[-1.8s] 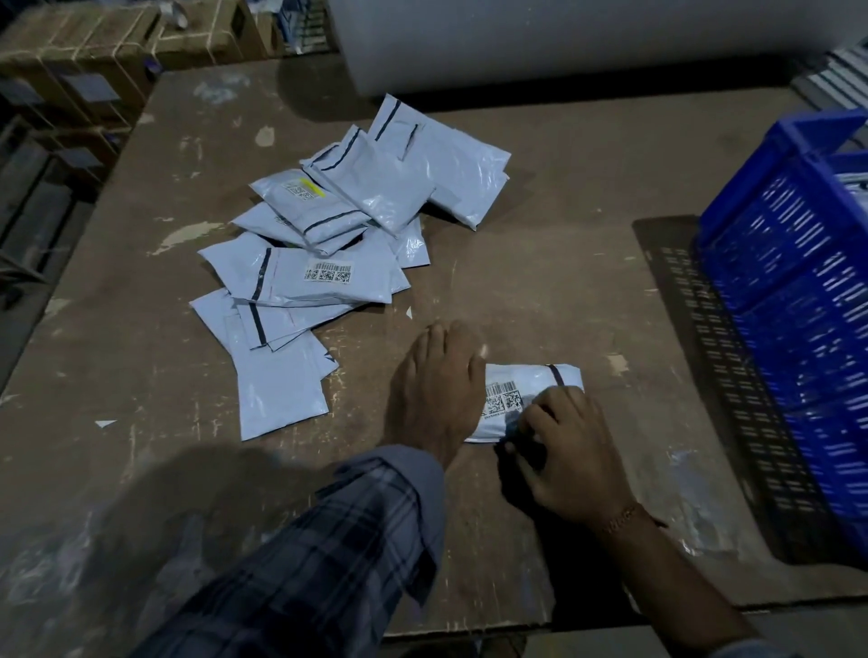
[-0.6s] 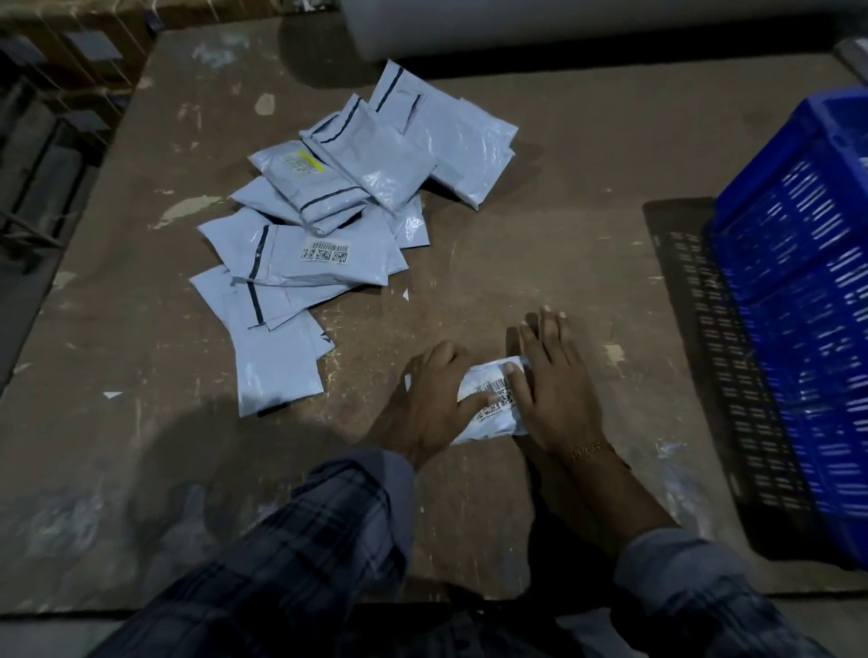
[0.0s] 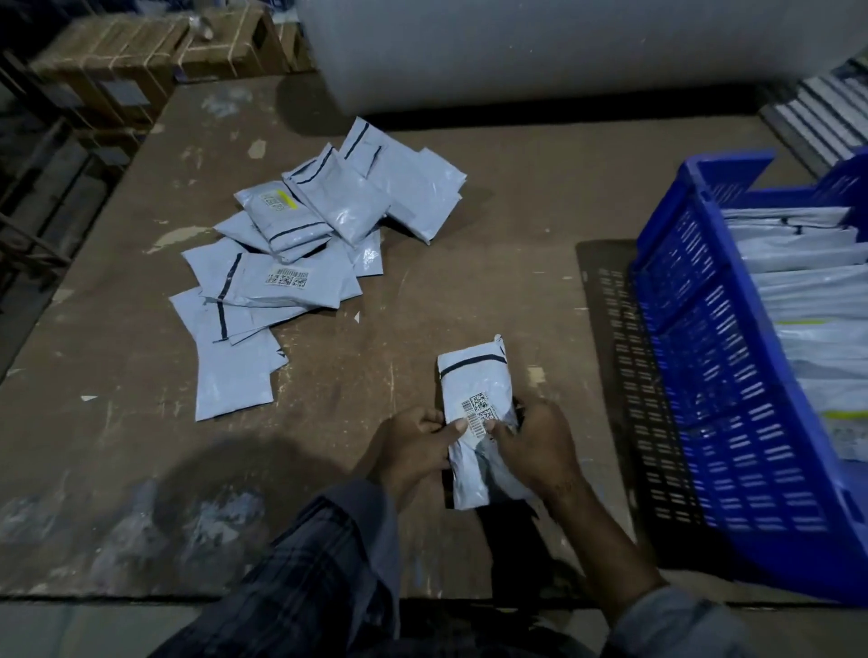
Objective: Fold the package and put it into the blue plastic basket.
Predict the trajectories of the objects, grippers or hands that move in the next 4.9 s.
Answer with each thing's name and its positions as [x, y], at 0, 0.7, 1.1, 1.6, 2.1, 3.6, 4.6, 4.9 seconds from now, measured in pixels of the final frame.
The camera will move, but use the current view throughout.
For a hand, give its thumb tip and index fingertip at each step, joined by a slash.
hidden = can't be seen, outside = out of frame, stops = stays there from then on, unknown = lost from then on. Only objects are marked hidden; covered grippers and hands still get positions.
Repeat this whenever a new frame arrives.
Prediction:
white mailer with black stripe and barcode: [480, 423] outside outside [851, 423] [839, 420] hidden [840, 395] [840, 395]
white mailer with yellow-marked label: [414, 187] [414, 187] [414, 187] [414, 187] [414, 187] [414, 187] [477, 348] [442, 388]
left hand: [467, 423]/[449, 430] [575, 380]/[533, 361] [616, 404]/[560, 365] [603, 405]/[551, 364] [606, 403]/[547, 353] [322, 344]/[318, 326] [320, 339]/[319, 332] [327, 346]/[343, 347]
right hand: [486, 422]/[499, 410] outside outside outside/[846, 385] [864, 435]/[851, 384] [412, 250]/[416, 226] [523, 357]/[533, 345] [498, 414]/[480, 388]

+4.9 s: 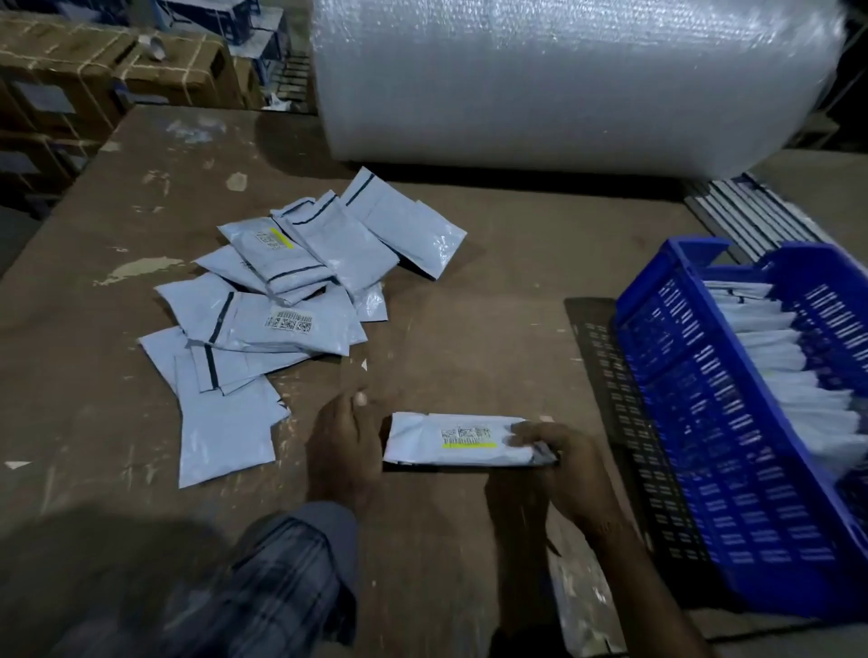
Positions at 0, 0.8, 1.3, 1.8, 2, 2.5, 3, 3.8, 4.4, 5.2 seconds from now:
white mailer with yellow-marked label: [468, 440] [462, 453] [457, 454] [458, 454] [456, 456] [457, 454] [451, 452] [448, 464] [443, 469] [472, 465]
left hand: [354, 398]/[361, 397] [450, 446]/[439, 411] [437, 439]/[434, 399] [443, 448]/[439, 411] [437, 440]/[430, 398] [441, 454]/[441, 415] [427, 432]/[412, 395] [421, 451]/[401, 431] [423, 456]/[411, 411] [426, 429]/[415, 428]
right hand: [527, 465]/[514, 439] [478, 435]/[477, 401] [478, 447]/[477, 411] [476, 439]/[475, 407] [474, 457]/[474, 420] [474, 427]/[479, 395] [470, 455]/[480, 426] [466, 465]/[496, 451] [462, 454]/[464, 413] [488, 475]/[495, 436]

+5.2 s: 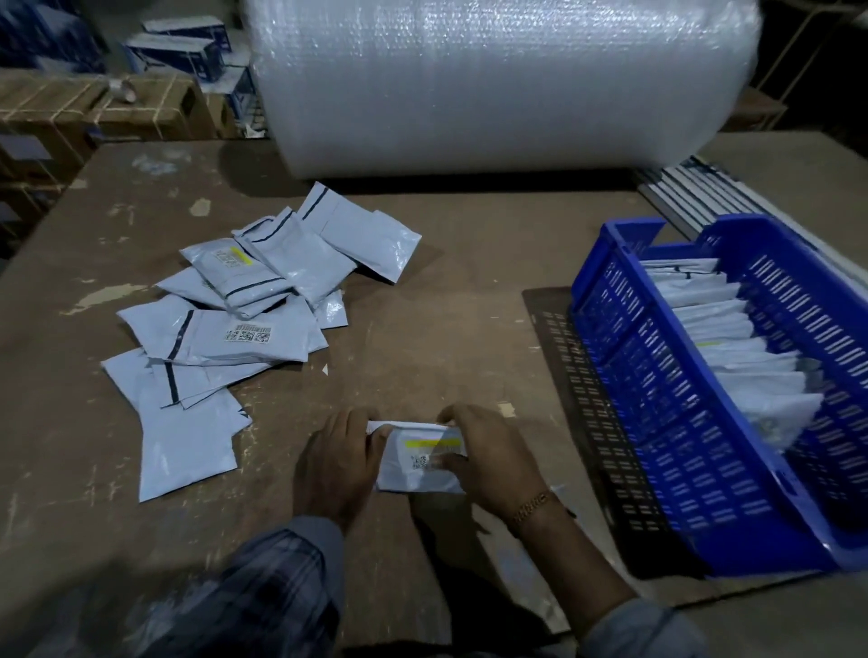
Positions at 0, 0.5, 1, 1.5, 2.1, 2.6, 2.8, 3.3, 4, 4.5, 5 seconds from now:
white mailer with yellow-marked label: [427, 456] [660, 343] [816, 403] [762, 432] [750, 425] [747, 431] [747, 431] hidden hidden hidden hidden
white mailer with black stripe and barcode: [233, 336] [233, 336] [233, 336] [233, 336] [233, 336] [233, 336] [233, 336] [233, 336] [234, 341] [368, 411] [396, 433]
left hand: [377, 423]/[370, 424] [470, 420]/[462, 405] [545, 427]/[476, 391] [548, 427]/[474, 389] [546, 431]/[479, 389] [533, 431]/[479, 392] [447, 442]/[419, 419] [293, 443]/[285, 422] [284, 440]/[282, 411] [309, 418]/[289, 383] [369, 431]/[371, 400]
right hand: [438, 461]/[443, 423] [710, 362]/[727, 333] outside/[866, 384] [826, 431]/[823, 418] [800, 419]/[786, 389] [772, 388]/[782, 354] [704, 366]/[706, 339] [429, 376]/[429, 364] [327, 382]/[312, 370] [446, 454]/[435, 439] [411, 423]/[424, 393]

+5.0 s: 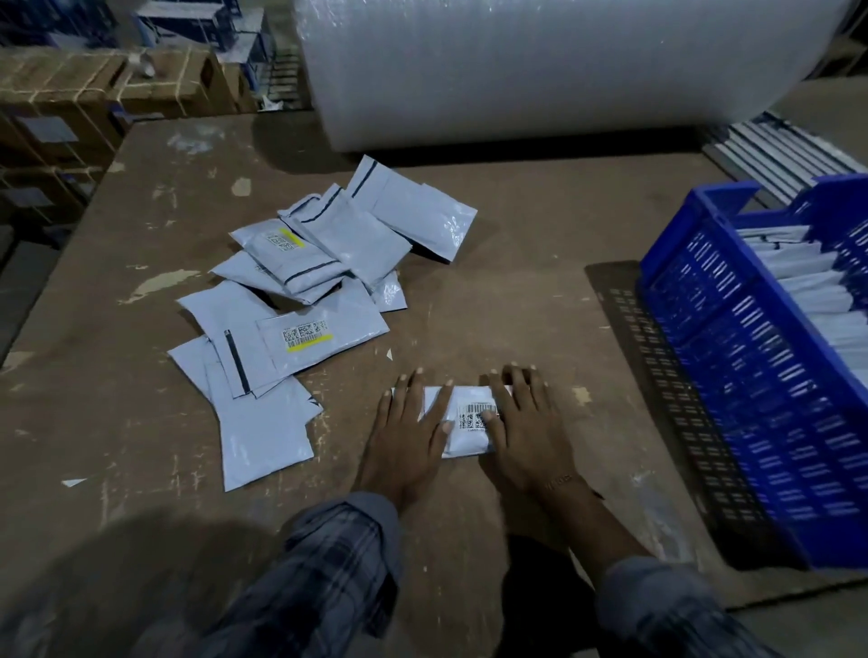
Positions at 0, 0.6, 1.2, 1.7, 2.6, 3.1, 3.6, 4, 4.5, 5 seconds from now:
left hand: [445, 418]/[441, 386] [441, 417]/[443, 381] [441, 417]/[444, 382] [443, 415]/[446, 380] [444, 417]/[445, 381] [443, 415]/[443, 379] [444, 417]/[444, 382] [451, 396]/[430, 364] [455, 401]/[440, 363] [456, 399]/[443, 365]
right hand: [489, 410]/[497, 378] [491, 410]/[493, 378] [492, 410]/[488, 377] [491, 408]/[488, 373] [475, 394]/[482, 359] [476, 395]/[476, 359] [474, 395]/[478, 359] [494, 386]/[505, 355] [490, 383]/[496, 351] [485, 391]/[487, 355]

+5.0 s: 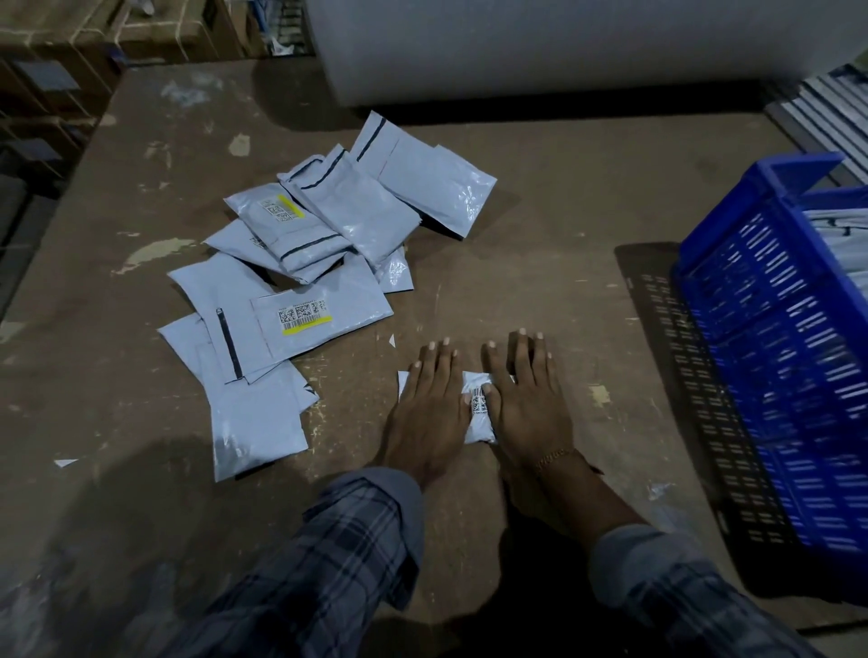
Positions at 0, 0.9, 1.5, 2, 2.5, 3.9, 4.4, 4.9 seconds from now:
white mailer with black stripe and barcode: [475, 406] [758, 349] outside outside outside hidden hidden hidden
white mailer with yellow-marked label: [426, 174] [426, 174] [426, 174] [426, 174] [426, 174] [426, 174] [433, 182] [467, 349]
left hand: [461, 394]/[449, 355] [587, 405]/[557, 385] [711, 426]/[624, 372] [688, 417]/[625, 371] [675, 431]/[615, 383] unknown
right hand: [494, 386]/[499, 346] [793, 385]/[814, 333] outside outside outside [444, 257]/[455, 234] [465, 254]/[464, 243] [539, 403]/[531, 398]

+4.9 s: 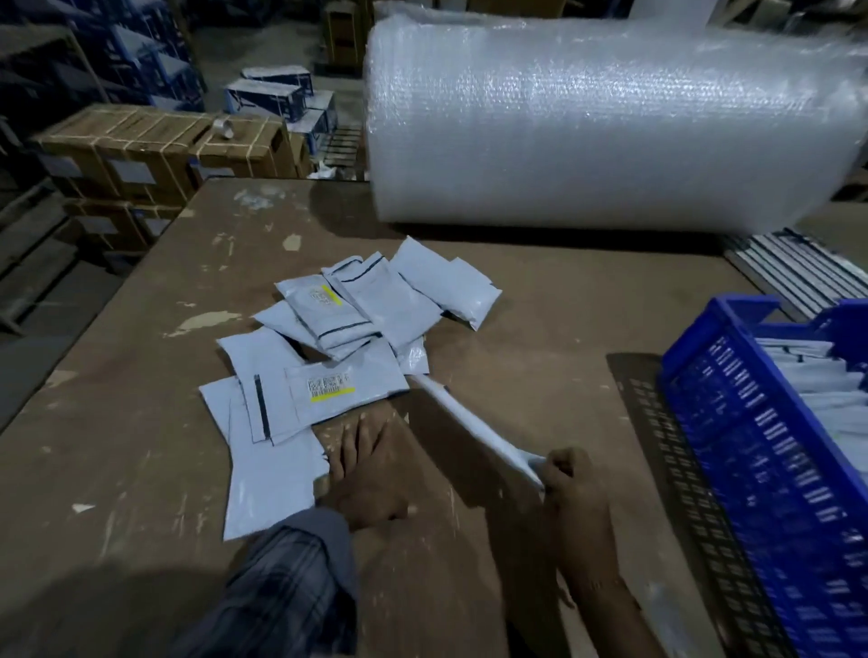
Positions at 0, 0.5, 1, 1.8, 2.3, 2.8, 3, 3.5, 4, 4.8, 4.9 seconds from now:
white mailer with yellow-marked label: [477, 427] [522, 509] [526, 512] [526, 512] [523, 508] [523, 508] [519, 509] [526, 512] stops
left hand: [426, 485]/[377, 404] [458, 508]/[446, 478] [505, 505]/[501, 463] [506, 504]/[504, 466] [508, 512]/[503, 472] [509, 515]/[504, 468] [488, 491]/[483, 449] [487, 497]/[485, 458] [515, 508]/[501, 461] [509, 454]/[494, 420] [528, 466]/[500, 439]
right hand: [541, 481]/[534, 476] [585, 534]/[580, 514] [539, 509]/[546, 468] [540, 517]/[538, 476] [538, 523]/[538, 478] [541, 513]/[537, 469] [539, 534]/[542, 485] [550, 535]/[540, 492] [551, 478]/[562, 441] [551, 493]/[566, 454] [549, 478]/[561, 442]

